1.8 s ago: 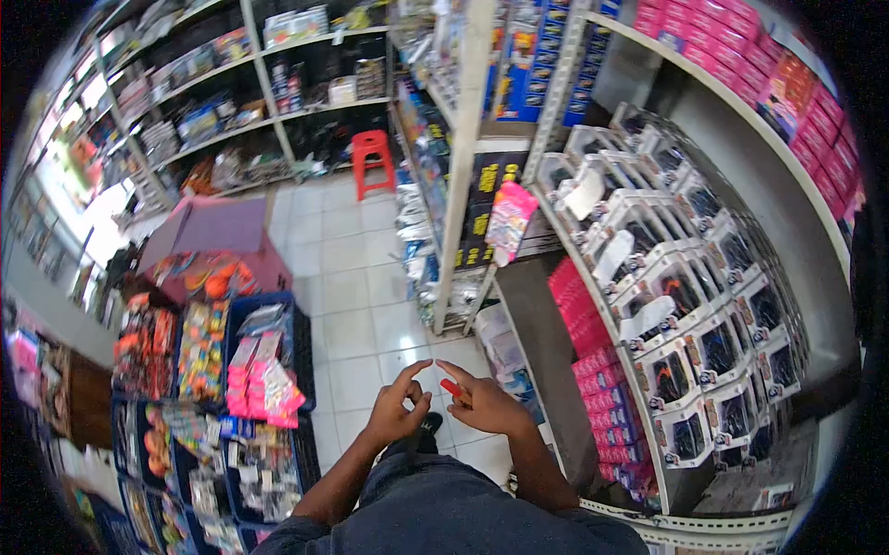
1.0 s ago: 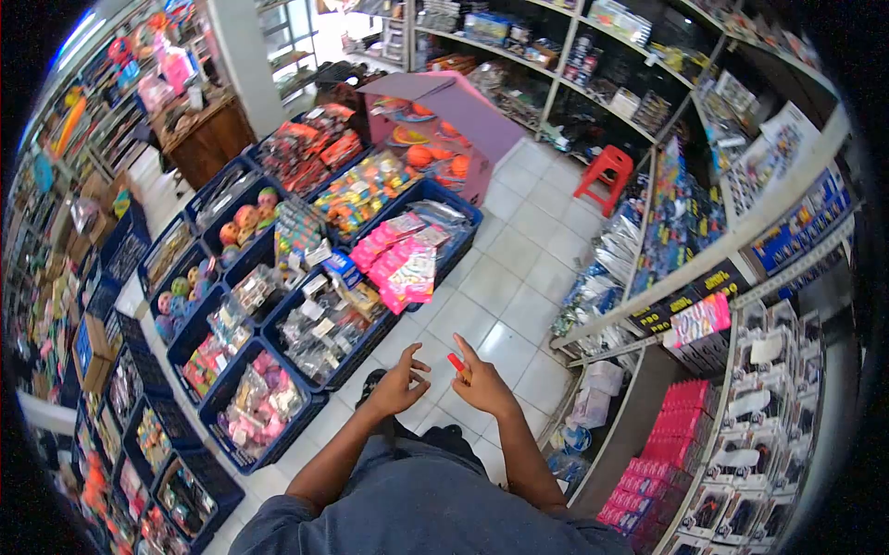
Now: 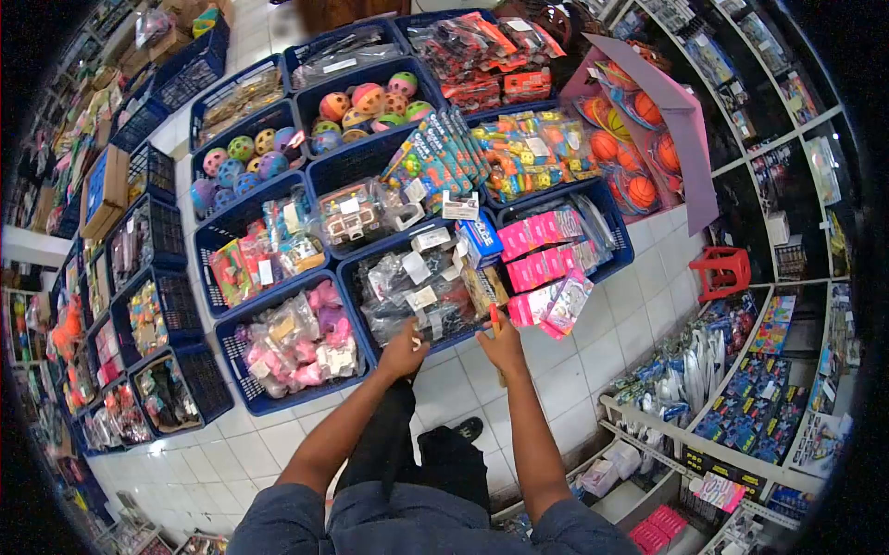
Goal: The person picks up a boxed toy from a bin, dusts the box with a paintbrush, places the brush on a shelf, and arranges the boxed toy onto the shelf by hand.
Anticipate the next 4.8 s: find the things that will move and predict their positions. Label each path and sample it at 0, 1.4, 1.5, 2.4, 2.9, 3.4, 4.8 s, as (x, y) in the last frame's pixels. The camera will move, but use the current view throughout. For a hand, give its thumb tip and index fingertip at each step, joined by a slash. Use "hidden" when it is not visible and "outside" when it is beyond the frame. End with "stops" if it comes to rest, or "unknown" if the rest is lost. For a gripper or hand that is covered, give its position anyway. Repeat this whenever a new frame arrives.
wooden paintbrush with red tip: (497, 333) (502, 227) (504, 230) (505, 246) (500, 261) (474, 281) (501, 287)
white boxed toy motorcycle: (460, 205) (478, 208) (480, 213) (480, 228) (473, 248) (458, 291) (479, 289)
small white toy box with window: hidden hidden (415, 219) (408, 219) (415, 216) (432, 272) (443, 319)
left hand: (426, 345)/(416, 319) (426, 202)/(416, 191) (427, 207)/(410, 194) (416, 216)/(398, 211) (416, 231)/(406, 218) (428, 275)/(430, 255) (415, 214)/(403, 197)
right hand: (477, 334)/(491, 307) (493, 208)/(494, 209) (495, 213)/(497, 214) (495, 229)/(498, 226) (485, 249)/(491, 242) (464, 289)/(468, 276) (485, 292)/(493, 278)

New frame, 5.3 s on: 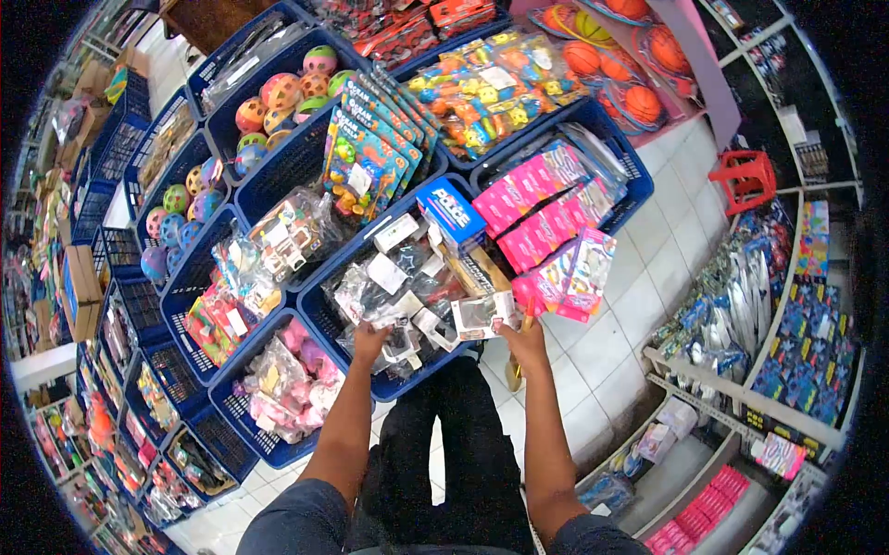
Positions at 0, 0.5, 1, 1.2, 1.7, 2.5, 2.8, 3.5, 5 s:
wooden paintbrush with red tip: (520, 350) (549, 460) outside outside outside outside outside outside hidden
white boxed toy motorcycle: (485, 316) (517, 398) outside outside outside outside outside outside outside
small white toy box with window: (399, 343) (452, 369) hidden hidden hidden hidden hidden hidden hidden
left hand: (392, 329)/(379, 326) (461, 424)/(463, 387) outside outside outside outside outside outside outside
right hand: (495, 324)/(511, 307) (541, 435)/(555, 412) outside outside unknown

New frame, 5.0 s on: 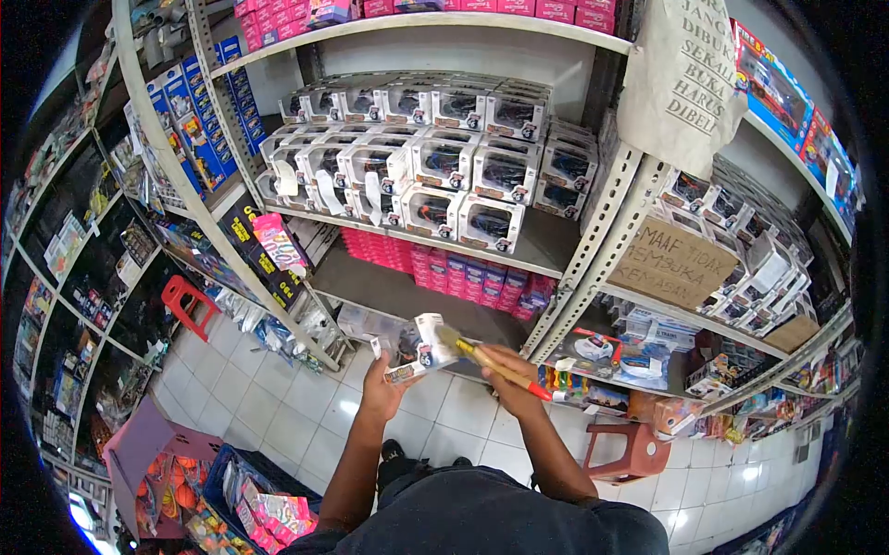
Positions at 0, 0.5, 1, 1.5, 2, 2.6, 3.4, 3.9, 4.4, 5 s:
wooden paintbrush with red tip: (489, 364) (506, 366) (510, 360) (515, 359) (500, 375) (526, 364) (481, 381) (466, 385) (454, 392) (475, 377)
white boxed toy motorcycle: (414, 348) (443, 324) (447, 334) (419, 344) (444, 363) (451, 372) (418, 367) (410, 374) (404, 377) (410, 387)
left hand: (381, 350)/(403, 340) (411, 331)/(443, 326) (420, 343)/(451, 337) (402, 359)/(408, 345) (432, 385)/(422, 347) (435, 397)/(424, 349) (390, 353)/(413, 344) (392, 363)/(410, 355) (387, 365)/(405, 353) (412, 376)/(417, 361)
right hand: (482, 371)/(480, 347) (495, 372)/(510, 344) (501, 372)/(507, 347) (512, 367)/(516, 347) (501, 370)/(498, 354) (530, 361)/(528, 345) (467, 385)/(471, 360) (452, 392)/(451, 365) (442, 399)/(439, 372) (455, 380)/(457, 353)

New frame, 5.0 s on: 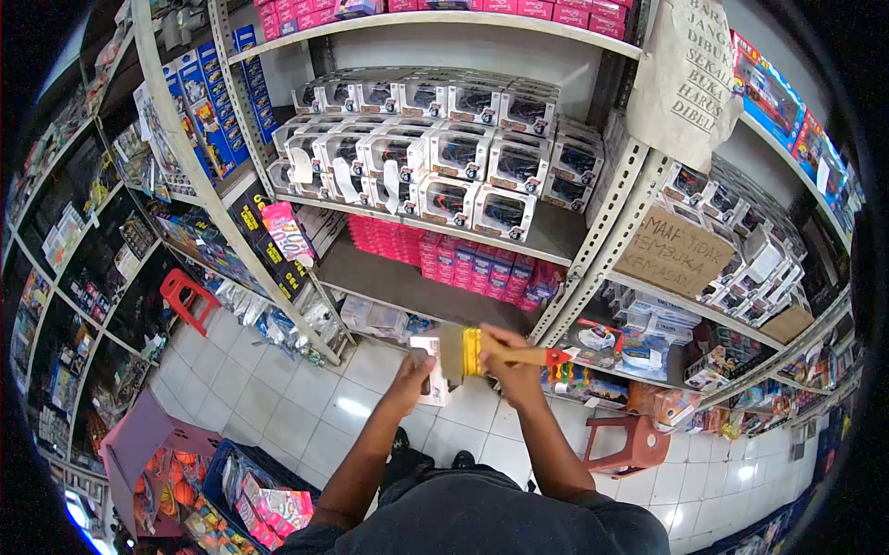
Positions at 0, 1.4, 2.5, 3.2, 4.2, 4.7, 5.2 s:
wooden paintbrush with red tip: (497, 354) (532, 345) (486, 341) (509, 353) (527, 349) (517, 355) (497, 380)
white boxed toy motorcycle: (429, 369) (456, 371) (408, 346) (425, 355) (443, 348) (440, 329) (438, 316)
left hand: (432, 357)/(435, 344) (432, 357)/(450, 339) (381, 339)/(400, 326) (395, 344)/(417, 335) (409, 336)/(432, 325) (407, 325)/(427, 315) (410, 319)/(429, 305)
right hand: (478, 357)/(480, 332) (518, 344)/(522, 319) (466, 347)/(468, 321) (490, 361)/(488, 335) (508, 352)/(512, 325) (500, 363)/(499, 337) (483, 384)/(479, 361)

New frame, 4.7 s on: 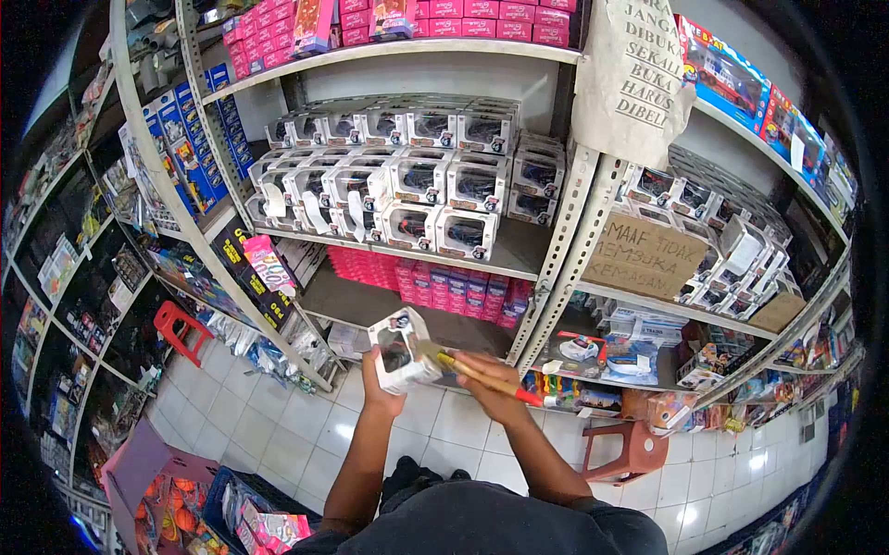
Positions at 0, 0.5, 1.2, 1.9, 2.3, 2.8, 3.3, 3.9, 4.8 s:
wooden paintbrush with red tip: (475, 372) (456, 397) (499, 391) (431, 361) (337, 363) (268, 374) (230, 408) (213, 440) (229, 431)
white boxed toy motorcycle: (404, 351) (401, 339) (441, 344) (359, 352) (297, 374) (246, 400) (222, 442) (209, 470) (210, 466)
left hand: (371, 348)/(392, 337) (374, 342)/(393, 328) (413, 345)/(432, 334) (354, 363)/(339, 344) (297, 383)/(273, 363) (244, 408)/(219, 388) (226, 446)/(200, 430) (217, 476)/(187, 468) (210, 471)/(187, 466)
right hand: (458, 381)/(456, 355) (443, 401)/(436, 379) (483, 396)/(480, 375) (416, 367)/(411, 345) (327, 368)/(316, 350) (260, 383)/(253, 368) (225, 417)/(216, 404) (212, 448)/(200, 438) (228, 446)/(216, 426)

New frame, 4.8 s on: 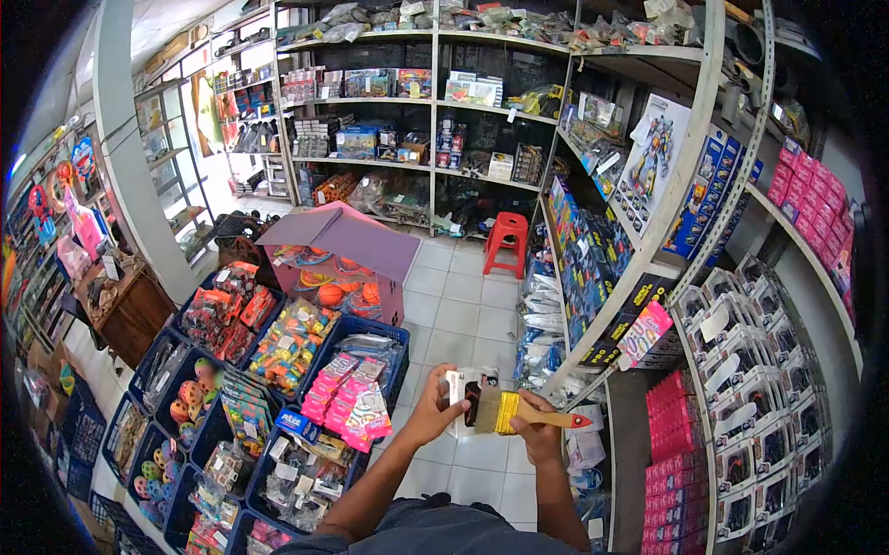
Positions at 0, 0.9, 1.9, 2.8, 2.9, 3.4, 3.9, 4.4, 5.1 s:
wooden paintbrush with red tip: (525, 415) (481, 412) (510, 408) (603, 537) outside outside hidden hidden outside
white boxed toy motorcycle: (472, 400) (428, 384) (434, 378) (565, 509) (562, 537) outside outside outside outside
left hand: (467, 403)/(453, 368) (425, 388)/(409, 356) (427, 375)/(411, 341) (539, 519)/(577, 496) (541, 546)/(581, 525) outside outside outside outside
right hand: (512, 421)/(520, 393) (467, 422)/(469, 391) (493, 417)/(500, 385) (590, 533)/(615, 513) outside/(598, 547) outside unknown

